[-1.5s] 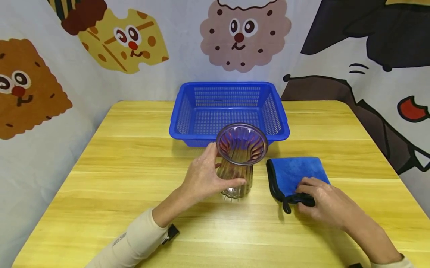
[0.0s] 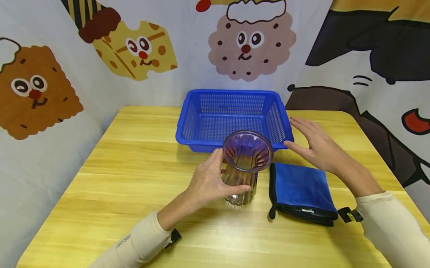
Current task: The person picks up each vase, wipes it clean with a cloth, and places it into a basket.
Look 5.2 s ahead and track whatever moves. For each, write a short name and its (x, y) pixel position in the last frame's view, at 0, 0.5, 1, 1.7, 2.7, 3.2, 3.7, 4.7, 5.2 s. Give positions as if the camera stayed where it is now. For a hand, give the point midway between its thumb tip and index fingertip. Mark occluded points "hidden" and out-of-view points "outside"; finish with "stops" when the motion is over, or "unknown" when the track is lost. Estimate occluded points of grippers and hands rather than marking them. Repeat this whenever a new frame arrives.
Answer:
purple ribbed glass vase: (243, 171) (243, 172) (242, 172) (228, 165) (222, 118) (232, 110) (238, 115) (240, 134) (239, 133)
left hand: (243, 171) (242, 171) (246, 171) (230, 166) (221, 123) (233, 111) (238, 119) (238, 134) (237, 133)

